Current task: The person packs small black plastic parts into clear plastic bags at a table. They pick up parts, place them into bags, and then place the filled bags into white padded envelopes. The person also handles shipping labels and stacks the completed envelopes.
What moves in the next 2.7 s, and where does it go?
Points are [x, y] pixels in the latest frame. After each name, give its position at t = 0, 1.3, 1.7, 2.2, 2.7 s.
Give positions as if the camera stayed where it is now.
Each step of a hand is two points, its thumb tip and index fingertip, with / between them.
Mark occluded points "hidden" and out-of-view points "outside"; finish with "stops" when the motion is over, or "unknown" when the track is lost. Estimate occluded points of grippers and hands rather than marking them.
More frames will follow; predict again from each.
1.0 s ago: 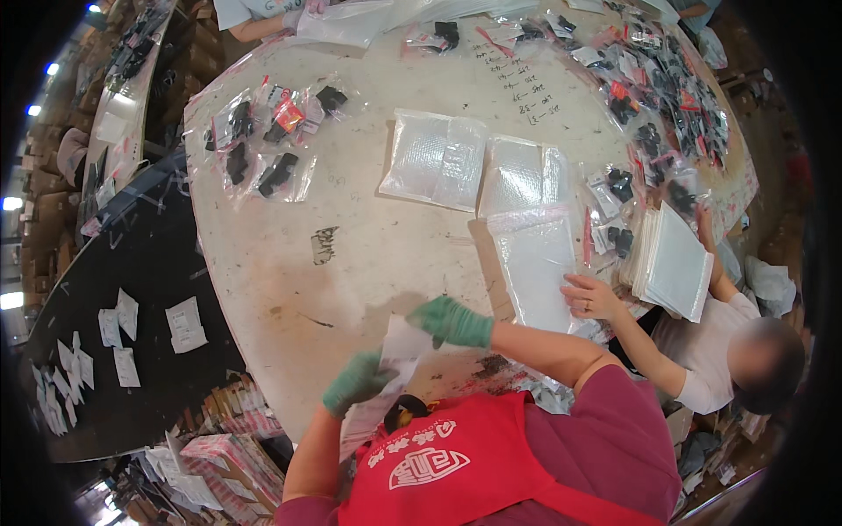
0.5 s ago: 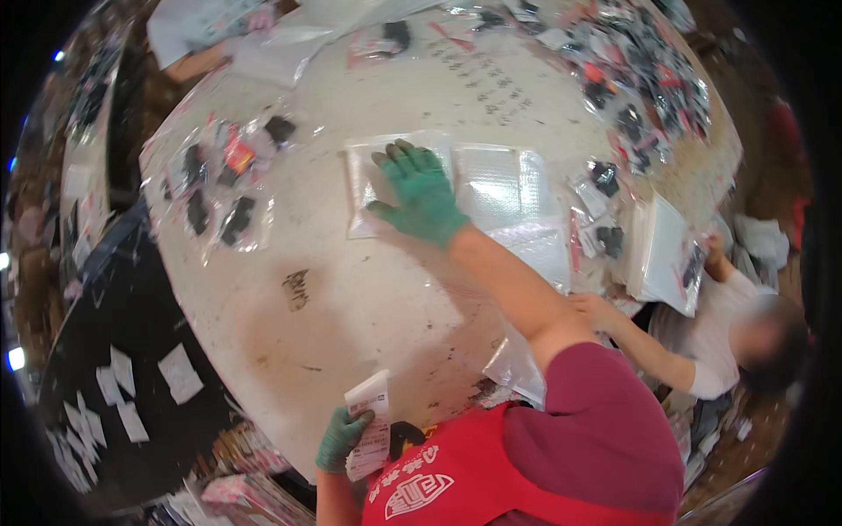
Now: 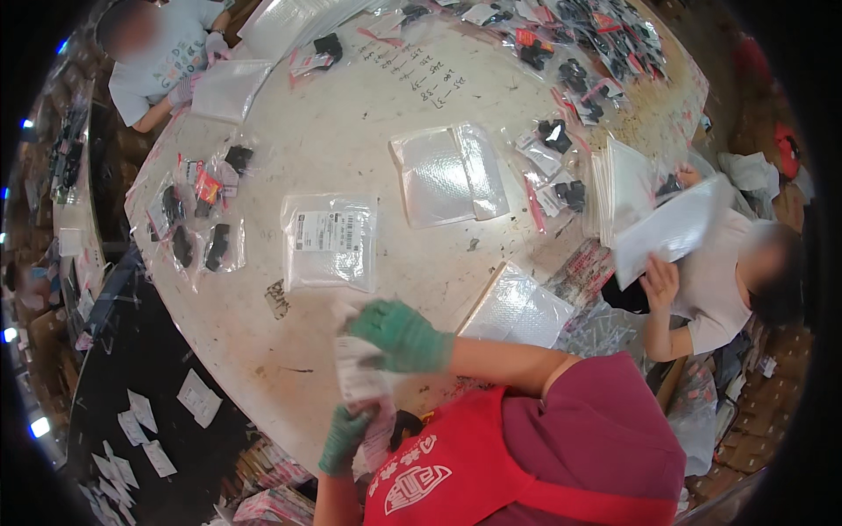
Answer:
stack of shipping labels: [367, 394] [299, 424] [324, 440] [347, 474] [366, 461]
white padded envelope: [330, 243] [237, 347] [199, 419] stops
white padded envelope: [449, 174] [297, 334] [242, 455] stops
white padded envelope: [516, 313] [516, 313] [463, 326] [319, 430] [319, 430]
white shipping label: hidden hidden hidden [319, 450] [316, 395]
left hand: [379, 411]/[382, 400] [264, 384]/[263, 381] [315, 430]/[320, 427] [369, 483]/[369, 469] [382, 478]/[378, 468]
right hand: [362, 363]/[346, 345] [321, 332]/[312, 292] [441, 322]/[458, 285] [331, 462]/[313, 456] [347, 406]/[333, 406]

